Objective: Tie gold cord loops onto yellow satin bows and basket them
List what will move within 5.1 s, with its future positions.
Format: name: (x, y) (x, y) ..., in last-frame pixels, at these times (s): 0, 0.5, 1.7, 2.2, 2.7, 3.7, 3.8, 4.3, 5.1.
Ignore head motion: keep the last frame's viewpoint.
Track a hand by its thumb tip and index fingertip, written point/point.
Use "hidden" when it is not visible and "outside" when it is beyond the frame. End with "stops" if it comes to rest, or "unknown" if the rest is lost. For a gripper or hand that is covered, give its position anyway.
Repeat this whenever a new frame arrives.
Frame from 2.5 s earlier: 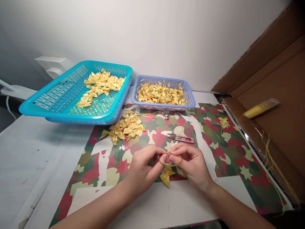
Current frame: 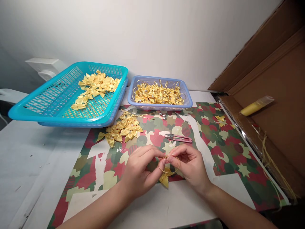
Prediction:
gold cord loop: (169, 165) (168, 166) (168, 164) (169, 164) (169, 161) (175, 151) (178, 150) (178, 150) (189, 138)
yellow satin bow with bell: (165, 176) (165, 176) (165, 176) (165, 176) (166, 172) (167, 169) (168, 167) (165, 153) (168, 164)
left hand: (163, 159)/(165, 160) (164, 158)/(166, 160) (164, 162)/(167, 161) (162, 169)/(158, 169) (166, 176)/(164, 169) (169, 170)/(165, 176) (170, 165)/(165, 170) (165, 152)/(160, 157) (170, 161)/(161, 165)
right hand: (168, 158)/(172, 159) (167, 160)/(171, 160) (169, 159)/(170, 170) (170, 159)/(173, 169) (172, 158)/(174, 167) (176, 153)/(180, 159) (177, 151)/(181, 158) (174, 150)/(174, 159) (181, 142)/(186, 148)

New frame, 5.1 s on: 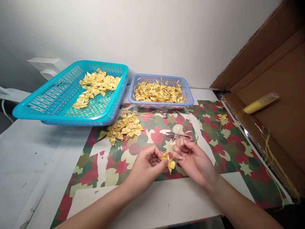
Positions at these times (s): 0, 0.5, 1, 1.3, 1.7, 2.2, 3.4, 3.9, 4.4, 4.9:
gold cord loop: (190, 137) (186, 138) (185, 141) (186, 142) (189, 146) (177, 150) (175, 164) stops
yellow satin bow with bell: (169, 162) (171, 167) (171, 170) (174, 173) (177, 181) (175, 173) (169, 156) stops
left hand: (170, 160)/(162, 163) (173, 163)/(170, 155) (177, 164)/(171, 165) (178, 169)/(172, 167) (183, 178)/(172, 173) (180, 170)/(173, 172) (170, 162)/(173, 162) stops
right hand: (182, 140)/(187, 146) (181, 144)/(186, 149) (180, 145)/(184, 151) (180, 147)/(184, 153) (181, 146)/(186, 155) (173, 148)/(175, 157) (173, 157)/(174, 168) (173, 158)/(172, 165) stops

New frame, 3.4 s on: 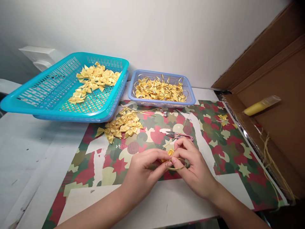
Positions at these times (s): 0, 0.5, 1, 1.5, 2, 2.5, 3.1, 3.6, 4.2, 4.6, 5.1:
left hand: (170, 162)/(174, 162) (170, 162)/(174, 162) (169, 162)/(173, 162) (169, 162)/(172, 163) (169, 161)/(173, 162) (168, 163)/(173, 162) (169, 163)/(174, 162) (168, 164)/(174, 163) (168, 161)/(172, 161) (171, 162)/(169, 157) (170, 162)/(167, 161)
right hand: (173, 157)/(175, 168) (174, 158)/(172, 166) (174, 157)/(173, 164) (173, 158)/(172, 165) (172, 157)/(170, 163) (171, 157)/(170, 167) (174, 162)/(171, 164) (175, 162)/(172, 165) (178, 155)/(176, 162) (172, 157)/(172, 165) (172, 157)/(171, 163)

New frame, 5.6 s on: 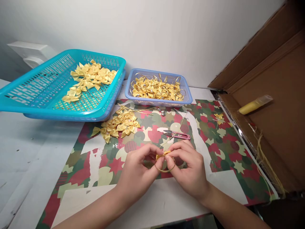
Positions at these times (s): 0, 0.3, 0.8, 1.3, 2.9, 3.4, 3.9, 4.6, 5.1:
gold cord loop: (165, 164) (162, 161) (162, 158) (163, 157) (140, 136) (140, 135) (123, 127) outside (147, 151)
yellow satin bow with bell: (163, 155) (163, 155) (163, 162) (161, 163) (146, 135) (146, 135) (131, 125) outside (156, 152)
thin yellow sewing thread: hidden hidden hidden hidden (217, 150) (244, 163) (193, 176) (174, 168) (169, 155)
left hand: (165, 158)/(163, 158) (164, 156)/(161, 157) (164, 161)/(160, 161) (168, 164)/(160, 160) (144, 137)/(138, 137) (148, 138)/(137, 135) (130, 132)/(125, 125) unknown
right hand: (169, 155)/(167, 161) (171, 161)/(175, 171) (171, 152)/(171, 158) (165, 158)/(161, 164) unknown

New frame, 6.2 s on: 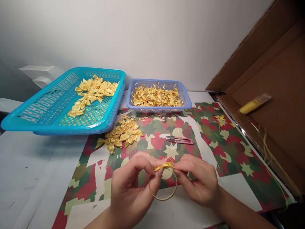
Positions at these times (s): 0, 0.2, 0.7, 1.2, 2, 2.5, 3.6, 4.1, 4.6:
gold cord loop: (163, 184) (164, 186) (165, 187) (166, 187) (167, 190) (168, 192) (155, 185) (154, 181) (154, 176)
yellow satin bow with bell: (165, 166) (165, 167) (165, 167) (166, 168) (167, 171) (169, 172) (170, 172) (170, 170) (167, 167)
left hand: (158, 172)/(154, 179) (158, 173)/(154, 181) (158, 174)/(156, 182) (159, 174)/(157, 185) (158, 176)/(162, 185) (161, 177)/(160, 185) (168, 171)/(157, 173) (167, 169)/(155, 170) (166, 168)/(153, 170)
right hand: (179, 169)/(171, 173) (178, 170)/(172, 174) (179, 169)/(172, 174) (178, 171)/(172, 175) (178, 172)/(172, 175) (182, 169)/(174, 174) (185, 169)/(173, 172) (178, 164)/(173, 172) (172, 162)/(171, 168)

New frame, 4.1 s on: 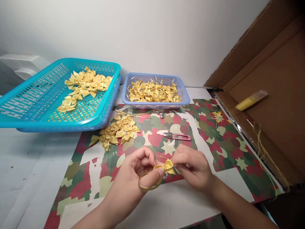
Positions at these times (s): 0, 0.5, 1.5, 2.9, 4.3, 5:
gold cord loop: (151, 179) (150, 173) (149, 173) (149, 169) (148, 151) (155, 156)
yellow satin bow with bell: (167, 167) (164, 164) (164, 166) (163, 166) (158, 153) (157, 150)
left hand: (165, 166)/(152, 167) (163, 165)/(150, 168) (163, 162)/(150, 164) (164, 162)/(149, 163) (160, 151)/(144, 154) (152, 153)/(147, 158)
right hand: (176, 161)/(170, 169) (170, 159)/(168, 165) (175, 160)/(169, 166) (175, 159)/(168, 166) (165, 154)/(164, 160) (166, 162)/(161, 161)

